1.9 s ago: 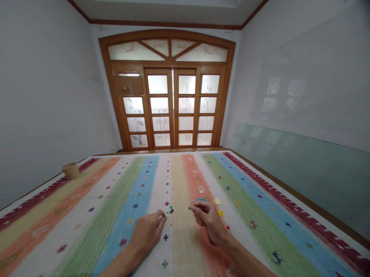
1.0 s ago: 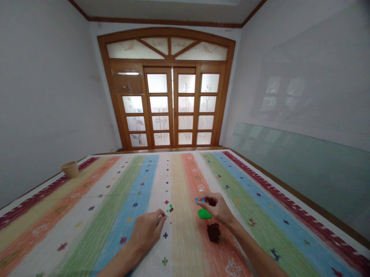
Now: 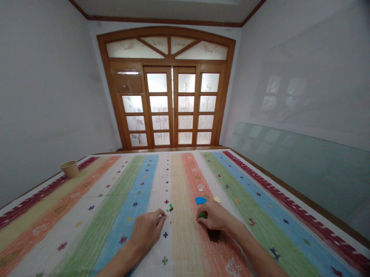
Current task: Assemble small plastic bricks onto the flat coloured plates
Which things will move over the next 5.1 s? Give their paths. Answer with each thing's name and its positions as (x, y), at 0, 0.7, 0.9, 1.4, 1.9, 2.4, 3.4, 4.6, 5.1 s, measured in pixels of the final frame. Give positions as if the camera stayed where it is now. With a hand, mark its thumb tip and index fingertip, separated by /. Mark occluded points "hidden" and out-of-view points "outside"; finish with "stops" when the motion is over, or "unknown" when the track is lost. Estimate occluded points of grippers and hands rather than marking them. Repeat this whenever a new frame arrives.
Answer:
small dark brown brick: hidden hidden hidden hidden hidden hidden (176, 227) (180, 222) (184, 216)
left hand: (164, 217)/(164, 218) (164, 217)/(164, 218) (164, 217)/(164, 218) (164, 217)/(164, 218) (162, 218)/(165, 217) (163, 217)/(164, 217) (173, 229)/(174, 228) (168, 226)/(169, 228) (169, 230)/(170, 233)
right hand: (201, 221)/(197, 221) (202, 222)/(196, 223) (202, 220)/(198, 221) (204, 219)/(198, 221) (202, 218)/(197, 219) (202, 213)/(196, 214) (180, 228)/(178, 227) (183, 221)/(182, 223) (186, 215)/(185, 218)

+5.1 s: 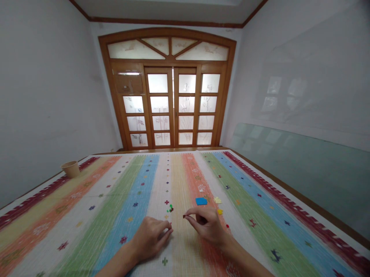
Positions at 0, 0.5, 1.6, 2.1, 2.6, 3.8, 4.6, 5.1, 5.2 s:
small dark brown brick: (184, 217) (185, 216) (194, 203) (194, 207) (198, 221) hidden hidden hidden hidden
right hand: (187, 216)/(185, 218) (187, 216)/(186, 218) (194, 205)/(195, 208) (195, 207)/(195, 209) (202, 221)/(199, 222) (202, 230)/(198, 230) (205, 229)/(204, 229) stops

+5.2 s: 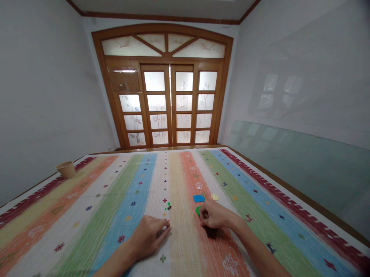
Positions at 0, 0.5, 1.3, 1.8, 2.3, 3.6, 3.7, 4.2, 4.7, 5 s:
small dark brown brick: hidden hidden hidden hidden (167, 215) (171, 223) (171, 224) (174, 225) stops
left hand: (168, 229)/(168, 233) (168, 228)/(168, 231) (164, 216)/(169, 208) (165, 216)/(169, 214) (164, 215)/(168, 215) (170, 224)/(170, 222) (170, 225)/(170, 223) (172, 227)/(172, 226) stops
right hand: (204, 226)/(205, 226) (204, 226)/(205, 226) (202, 220)/(201, 220) (202, 220)/(199, 220) (200, 220)/(197, 219) (182, 221)/(181, 221) (180, 223)/(179, 222) (177, 226)/(175, 225) (176, 228)/(174, 228) (175, 228)/(174, 229)

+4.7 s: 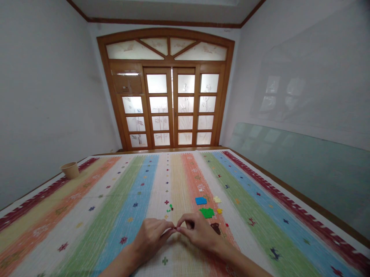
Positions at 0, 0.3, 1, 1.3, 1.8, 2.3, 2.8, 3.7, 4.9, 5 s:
small dark brown brick: (176, 229) (176, 229) (176, 229) (178, 221) (182, 219) (185, 216) (186, 216) (181, 224) (194, 216) (195, 220)
right hand: (178, 231)/(176, 230) (177, 231)/(176, 231) (176, 231)/(176, 232) (177, 222)/(179, 225) (181, 219)/(182, 222) (185, 217)/(185, 220) (186, 216)/(187, 219) (185, 226)/(182, 226) (198, 217)/(195, 218) (200, 221)/(197, 222)

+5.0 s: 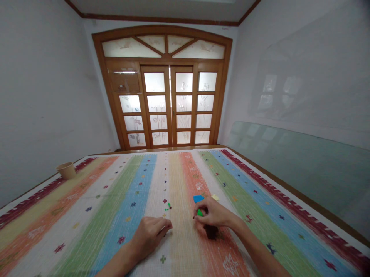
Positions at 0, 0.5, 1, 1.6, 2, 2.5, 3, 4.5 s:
left hand: (169, 226)/(170, 228) (169, 226)/(170, 228) (169, 225)/(170, 227) (169, 225)/(170, 228) (170, 226)/(170, 228) (169, 227)/(170, 229) (169, 227)/(170, 228) (162, 213)/(164, 213)
right hand: (198, 219)/(195, 220) (203, 226)/(199, 228) (203, 226)/(199, 227) (201, 223)/(196, 220) (201, 224)/(197, 225) (202, 226)/(198, 227) (204, 226)/(200, 227) (200, 218)/(194, 219)

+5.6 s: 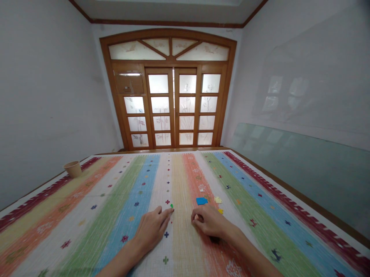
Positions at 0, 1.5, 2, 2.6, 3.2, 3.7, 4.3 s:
small dark brown brick: (173, 210) (179, 224) (180, 224) (180, 221) (187, 212) (198, 200) (199, 196)
left hand: (167, 217)/(173, 209) (170, 221)/(175, 218) (159, 207)/(156, 216) (161, 211)/(158, 218) stops
right hand: (198, 222)/(193, 224) (182, 228)/(180, 224) (183, 227)/(179, 226) (182, 223)/(180, 222) (188, 212)/(187, 215) (200, 201)/(199, 205) (202, 197)/(205, 206)

